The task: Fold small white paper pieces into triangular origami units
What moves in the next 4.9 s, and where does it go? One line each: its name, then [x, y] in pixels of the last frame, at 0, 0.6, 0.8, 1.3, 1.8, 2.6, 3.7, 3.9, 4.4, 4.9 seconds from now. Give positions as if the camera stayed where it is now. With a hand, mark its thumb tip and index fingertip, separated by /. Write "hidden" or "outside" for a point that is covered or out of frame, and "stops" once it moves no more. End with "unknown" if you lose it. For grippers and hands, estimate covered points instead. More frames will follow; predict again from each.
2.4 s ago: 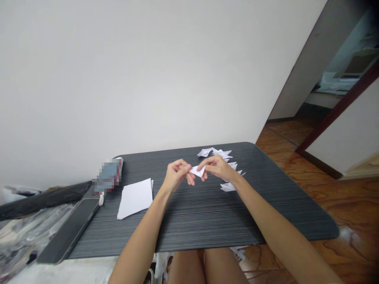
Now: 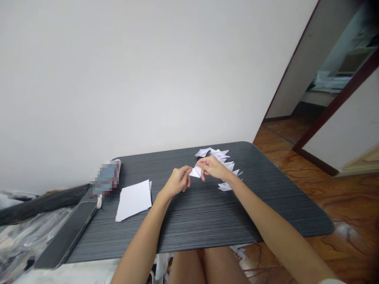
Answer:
small folded white paper: [195, 172] [194, 165] [192, 167] [190, 165] [190, 165] [191, 165] [190, 164] [189, 165] [193, 170] [192, 170]
left hand: [193, 170]/[196, 175] [190, 167]/[195, 170] [192, 168]/[195, 169] [194, 173]/[193, 161] [194, 172]/[193, 161] [194, 172]/[193, 160] [189, 164]/[192, 163] [190, 166]/[192, 164] [192, 168]/[194, 169] [189, 166]/[191, 166]
right hand: [195, 164]/[196, 170] [195, 170]/[194, 168] [194, 170]/[197, 168] [191, 169]/[191, 168] [192, 170]/[191, 167] [194, 170]/[190, 165] [196, 164]/[192, 165] [193, 166]/[191, 162] [192, 166]/[191, 168] [193, 165]/[193, 168]

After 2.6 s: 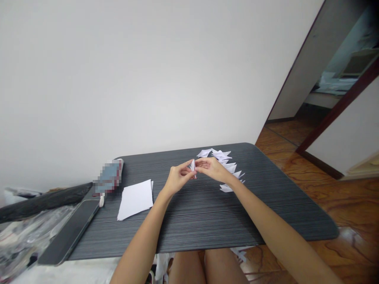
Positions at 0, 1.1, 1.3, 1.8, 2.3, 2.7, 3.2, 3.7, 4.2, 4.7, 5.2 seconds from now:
left hand: [196, 173]/[195, 161] [190, 165]/[194, 164] [192, 166]/[194, 165] [193, 168]/[195, 170] [190, 166]/[193, 167] [196, 169]/[197, 171] [197, 170]/[196, 171] [200, 174]/[199, 170] [194, 169]/[196, 170] stops
right hand: [195, 170]/[191, 166] [198, 165]/[193, 165] [195, 166]/[193, 162] [194, 166]/[193, 168] [195, 165]/[195, 168] [195, 163]/[196, 165] [194, 169]/[199, 175] [195, 166]/[196, 171] stops

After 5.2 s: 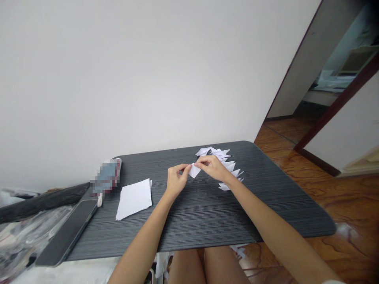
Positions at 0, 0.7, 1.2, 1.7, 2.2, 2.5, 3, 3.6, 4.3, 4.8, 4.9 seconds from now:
small folded white paper: [194, 170] [194, 172] [193, 171] [194, 172] [193, 171] [193, 168] [192, 169] [193, 169] [194, 169] [192, 164] [191, 163]
left hand: [191, 166]/[194, 169] [192, 168]/[193, 171] [190, 166]/[189, 170] [192, 167]/[191, 171] [191, 166]/[191, 171] [192, 167]/[193, 166] [192, 171]/[194, 170] [190, 167]/[192, 168] [191, 167]/[193, 166] [186, 163]/[188, 163] [185, 162]/[186, 162]
right hand: [195, 164]/[195, 169] [195, 166]/[196, 170] [195, 164]/[196, 168] [193, 166]/[196, 170] [193, 166]/[195, 170] [194, 166]/[193, 168] [195, 168]/[192, 169] [196, 166]/[193, 167] [196, 163]/[194, 165] [197, 158]/[196, 159] [198, 157]/[196, 158]

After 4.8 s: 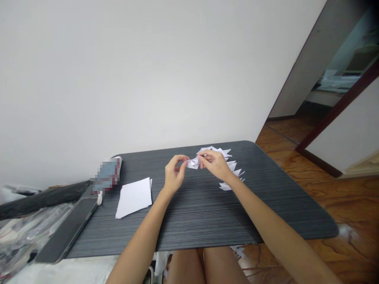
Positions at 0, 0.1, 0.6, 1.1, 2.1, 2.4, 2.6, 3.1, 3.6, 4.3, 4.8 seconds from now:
left hand: [186, 162]/[188, 162] [185, 161]/[187, 161] [197, 173]/[195, 160] [195, 169]/[196, 162] [190, 167]/[195, 163] [192, 167]/[190, 154] [189, 163]/[184, 150] [188, 161]/[191, 156] [187, 160]/[190, 153] [188, 163]/[187, 159] [194, 168]/[194, 163]
right hand: [198, 157]/[197, 158] [198, 156]/[197, 157] [198, 159]/[197, 160] [198, 157]/[196, 159] [196, 169]/[191, 163] [196, 167]/[191, 164] [195, 165]/[194, 159] [193, 167]/[191, 161] [196, 161]/[192, 159] [194, 165]/[194, 153] [195, 165]/[193, 157]

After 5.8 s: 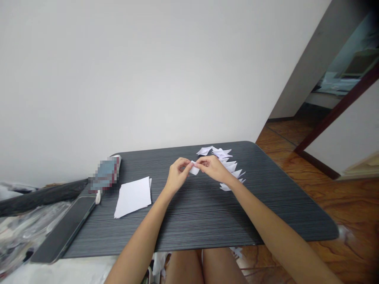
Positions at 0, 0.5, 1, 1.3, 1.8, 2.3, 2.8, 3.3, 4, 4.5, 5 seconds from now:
small folded white paper: [194, 169] [195, 171] [194, 168] [191, 167] [190, 167] [187, 176] [188, 174] [187, 176] stops
left hand: [193, 164]/[193, 167] [195, 165]/[193, 165] [195, 166]/[193, 160] [189, 161]/[190, 163] [188, 164]/[190, 163] [188, 175]/[190, 172] [186, 176]/[190, 168] [186, 178]/[186, 167] [182, 175]/[183, 170] [183, 171]/[185, 172] [181, 171]/[184, 174]
right hand: [194, 165]/[195, 169] [192, 163]/[196, 169] [194, 160]/[193, 160] [193, 163]/[190, 162] [192, 164]/[190, 164] [192, 175]/[191, 174] [191, 174]/[191, 175] [189, 186]/[190, 173] [186, 173]/[186, 171] [185, 169]/[185, 171] [186, 169]/[186, 173]

